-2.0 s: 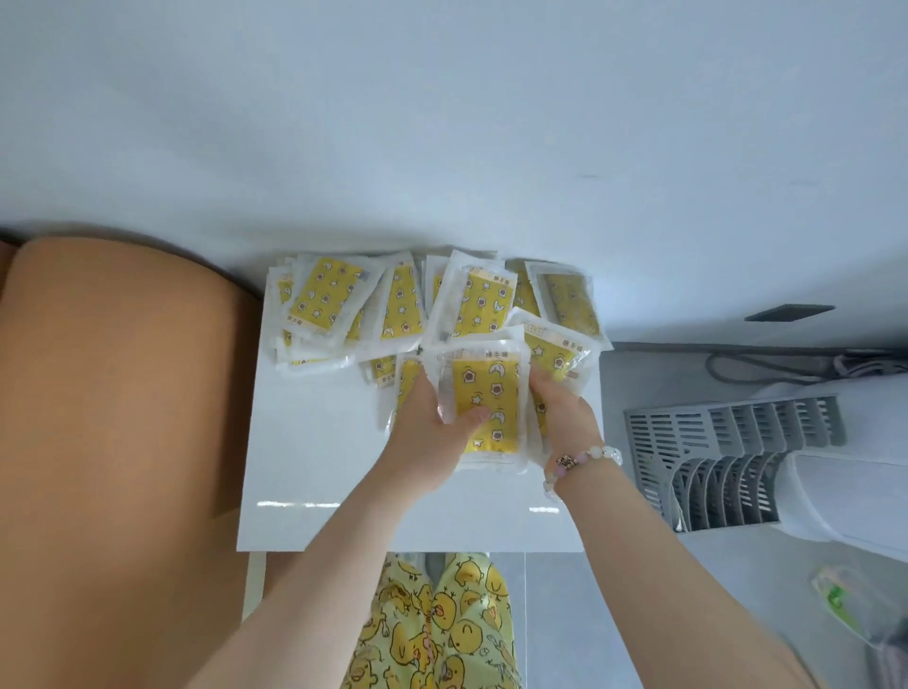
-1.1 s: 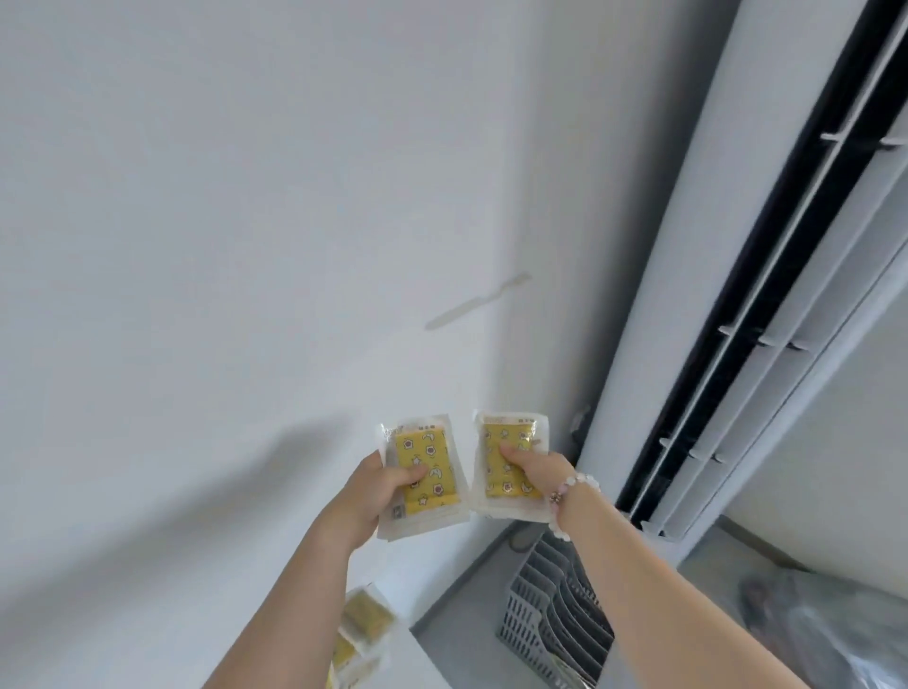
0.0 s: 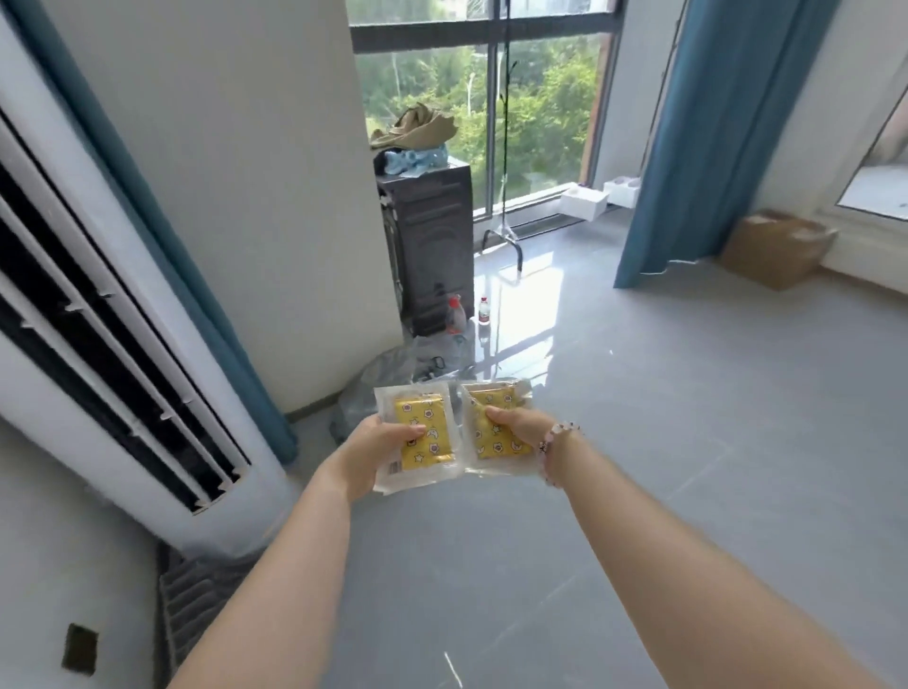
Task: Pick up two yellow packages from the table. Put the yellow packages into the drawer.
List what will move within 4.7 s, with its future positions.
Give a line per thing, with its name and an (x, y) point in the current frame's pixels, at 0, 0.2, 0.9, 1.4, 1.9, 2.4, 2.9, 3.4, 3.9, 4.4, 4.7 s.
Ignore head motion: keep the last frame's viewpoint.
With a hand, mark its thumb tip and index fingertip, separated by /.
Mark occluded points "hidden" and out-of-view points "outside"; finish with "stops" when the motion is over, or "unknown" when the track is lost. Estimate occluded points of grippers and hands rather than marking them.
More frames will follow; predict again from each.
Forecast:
stack of yellow patterned packages: (420, 433) (537, 408) (849, 436) outside outside outside hidden hidden hidden outside outside
stack of yellow patterned packages: (499, 425) (622, 413) outside outside outside hidden hidden hidden hidden outside outside
left hand: (424, 431)/(429, 422) (543, 407)/(544, 400) (862, 436)/(838, 427) outside outside outside unknown
right hand: (482, 411)/(486, 421) (594, 401)/(593, 416) outside outside outside unknown

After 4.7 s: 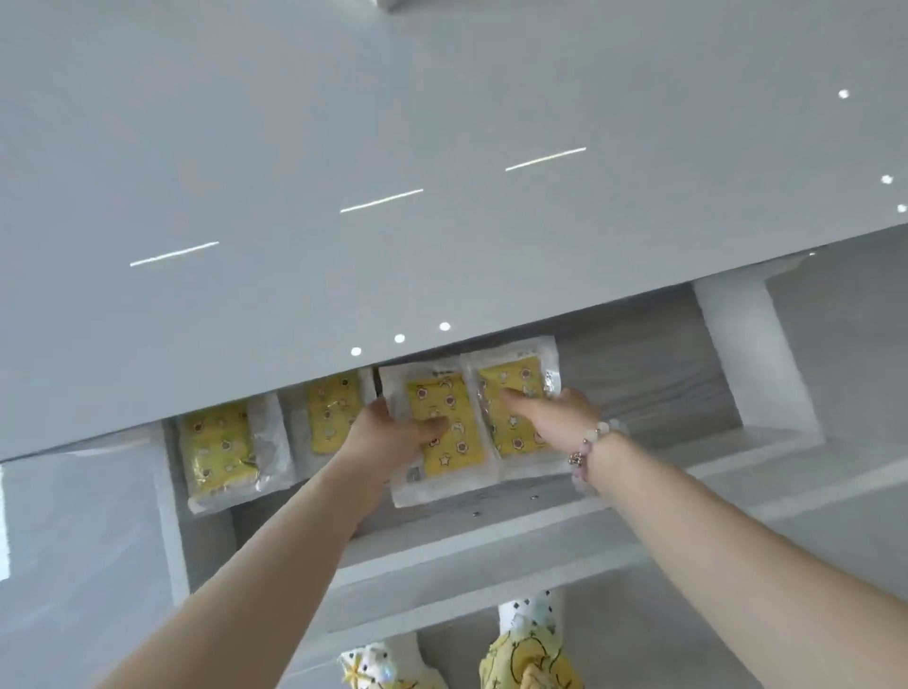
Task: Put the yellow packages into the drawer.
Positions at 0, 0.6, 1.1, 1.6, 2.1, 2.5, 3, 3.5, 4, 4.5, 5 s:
stack of yellow patterned packages: (441, 428) (437, 426) (426, 414) (425, 469) (408, 462) (360, 419) (332, 413) (330, 415) stops
stack of yellow patterned packages: (516, 406) (495, 398) (506, 398) (479, 457) (479, 457) (479, 457) (479, 457) (479, 457) (479, 457) (479, 457) (472, 429)
left hand: (451, 416)/(400, 400) (441, 413)/(420, 409) (433, 413)/(420, 394) (435, 470)/(433, 414) (412, 446)/(405, 398) (386, 474)/(353, 443) (304, 463)/(312, 453) (324, 486)/(302, 444) (367, 449)/(334, 402) (373, 433)/(314, 421) (442, 467)/(427, 433)
right hand: (498, 379)/(523, 403) (473, 390)/(496, 383) (478, 385)/(523, 389) (425, 465)/(406, 400) (401, 457)/(416, 447) (352, 436)/(378, 404) (335, 419)/(356, 366) (345, 441)/(319, 387) (377, 435)/(340, 367) (500, 400)/(550, 383) (463, 403)/(508, 379)

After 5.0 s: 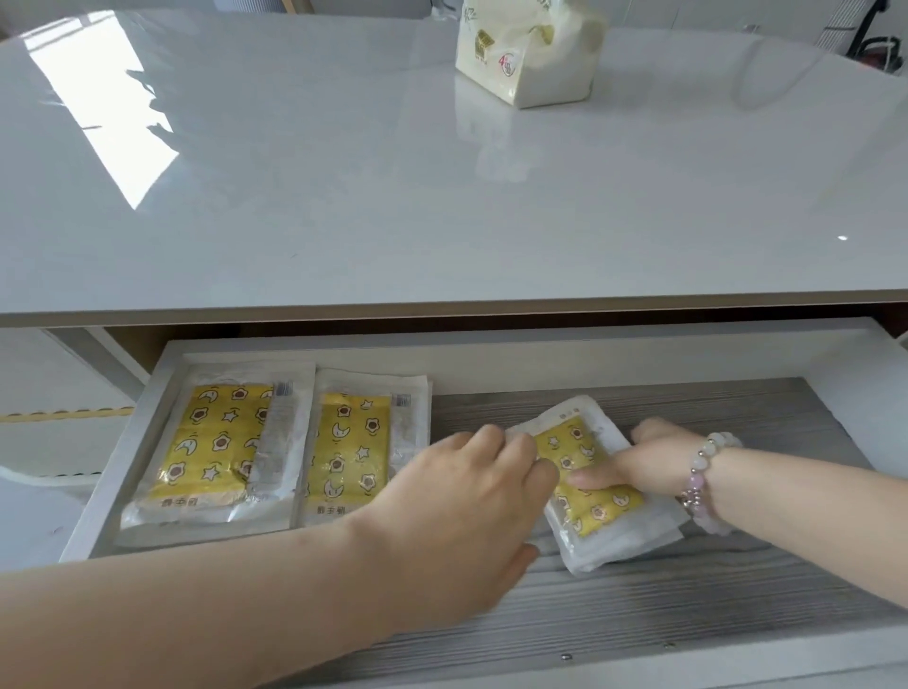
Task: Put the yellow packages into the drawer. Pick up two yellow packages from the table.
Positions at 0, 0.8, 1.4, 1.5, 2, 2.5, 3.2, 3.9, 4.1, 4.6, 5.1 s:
stack of yellow patterned packages: (592, 480) (478, 450) (476, 440) (473, 441) (474, 445) (484, 439) (484, 439) hidden hidden hidden hidden
left hand: (522, 568)/(506, 496) (402, 555)/(426, 559) (488, 495)/(511, 446) (485, 494)/(503, 451) (438, 486)/(433, 493) (483, 570)/(445, 505) unknown
right hand: (554, 481)/(611, 474) (500, 434)/(510, 441) (507, 448)/(504, 410) (500, 446)/(497, 406) (491, 415)/(497, 399) (502, 419)/(514, 402) unknown

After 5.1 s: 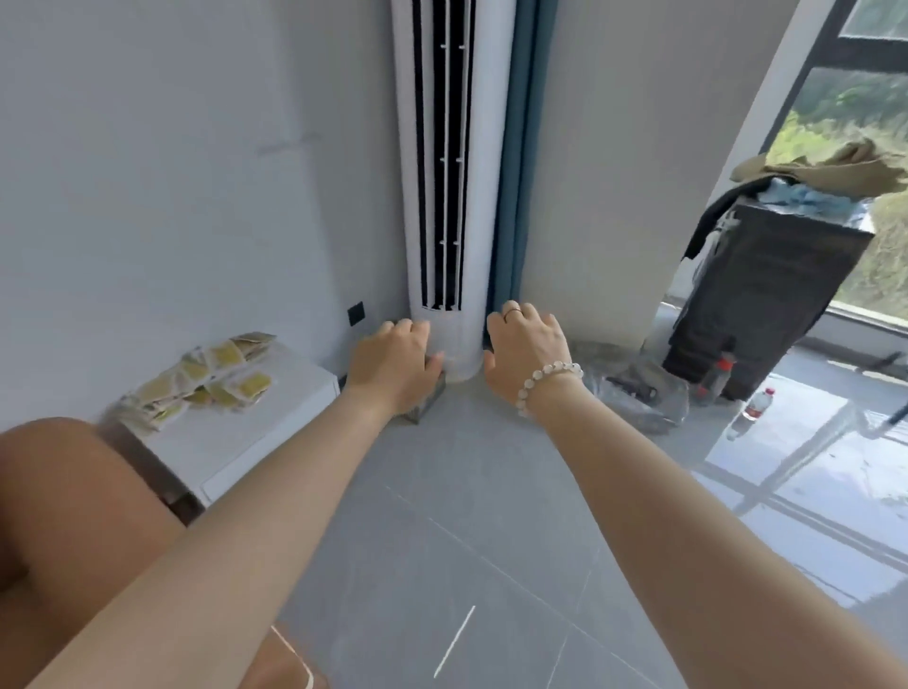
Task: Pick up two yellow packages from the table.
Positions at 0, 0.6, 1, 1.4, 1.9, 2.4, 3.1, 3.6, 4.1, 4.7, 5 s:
yellow patterned package: (251, 385) (251, 385) (251, 385) (251, 385) (251, 385) (251, 385) (240, 392) (235, 382) (234, 376) (238, 377) (252, 372)
left hand: (438, 346)/(421, 334) (263, 298)/(245, 292) (232, 279)/(218, 273) (208, 266)/(194, 262) (176, 289)/(163, 290) (196, 369)/(182, 368) (240, 398)/(220, 393) (236, 389)/(230, 385) (230, 381)/(225, 372) (236, 377)/(217, 364) (195, 372)/(188, 377)
right hand: (488, 342)/(494, 323) (283, 277)/(283, 267) (275, 260)/(278, 255) (252, 244)/(253, 242) (227, 275)/(227, 275) (237, 353)/(235, 348) (252, 380)/(246, 368) (239, 377)/(225, 363) (237, 384)/(238, 382) (240, 382)/(240, 380) (251, 378)/(247, 376)

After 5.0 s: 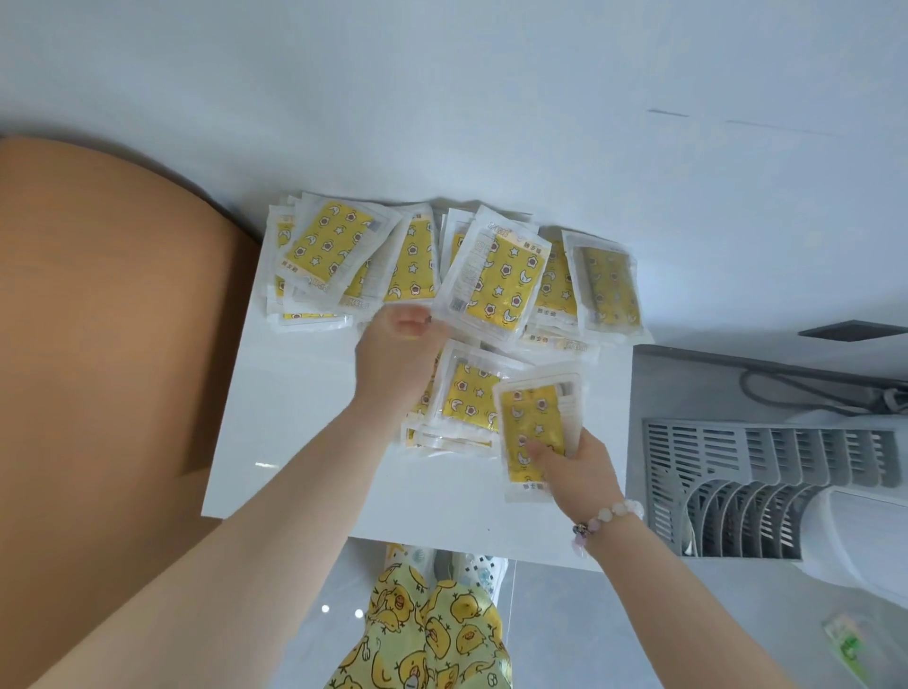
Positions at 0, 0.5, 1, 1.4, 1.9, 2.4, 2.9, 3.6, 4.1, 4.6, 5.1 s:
yellow patterned package: (539, 430) (572, 431) (585, 413) (579, 405) (540, 434) (533, 442) (552, 433) (563, 422) (575, 402) (550, 410) (561, 415)
yellow patterned package: (474, 395) (488, 399) (487, 394) (483, 408) (522, 417) (524, 425) (550, 425) (563, 417) hidden hidden hidden
yellow patterned package: (424, 395) (424, 395) (424, 395) (424, 395) (424, 395) (424, 395) (428, 376) (427, 397) (522, 388) (540, 398) (561, 413)
left hand: (448, 317)/(433, 303) (480, 387)/(434, 378) (461, 378)/(457, 378) (462, 355)/(471, 347) (516, 359)/(518, 343) (480, 360)/(479, 344) (429, 375)/(388, 356) (424, 398)/(407, 385) (524, 398)/(508, 372) (541, 398)/(522, 385) (535, 401)/(487, 366)
right hand: (523, 438)/(522, 426) (550, 431)/(555, 415) (562, 414)/(570, 401) (601, 377)/(569, 373) (507, 421)/(499, 406) (514, 425)/(512, 414) (540, 423)/(540, 413) (553, 417)/(553, 406) (553, 391)/(534, 387) (526, 378)/(510, 384) (548, 400)/(532, 399)

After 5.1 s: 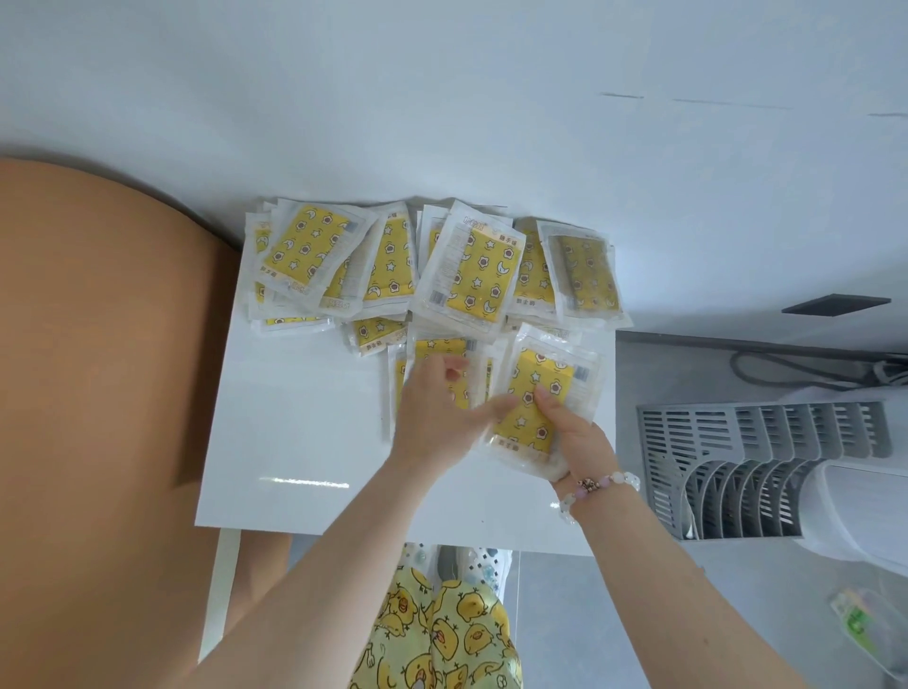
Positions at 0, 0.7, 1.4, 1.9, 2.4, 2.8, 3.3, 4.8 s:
yellow patterned package: (545, 403) (553, 400) (547, 387) (561, 379) (553, 394) (560, 385) (552, 368) hidden
yellow patterned package: (443, 371) (439, 385) (423, 341) (486, 374) (512, 385) (504, 388) (487, 371) hidden
left hand: (516, 390)/(468, 359) (453, 378)/(410, 376) (457, 352)/(434, 332) (515, 376)/(494, 354) (529, 386)/(475, 346) (520, 398)/(507, 377) (502, 386)/(501, 358) unknown
right hand: (527, 388)/(515, 389) (534, 380)/(537, 381) (524, 368)/(524, 371) (528, 367)/(489, 363) (572, 363)/(519, 366) (565, 358)/(522, 361) (528, 347)/(495, 349) unknown

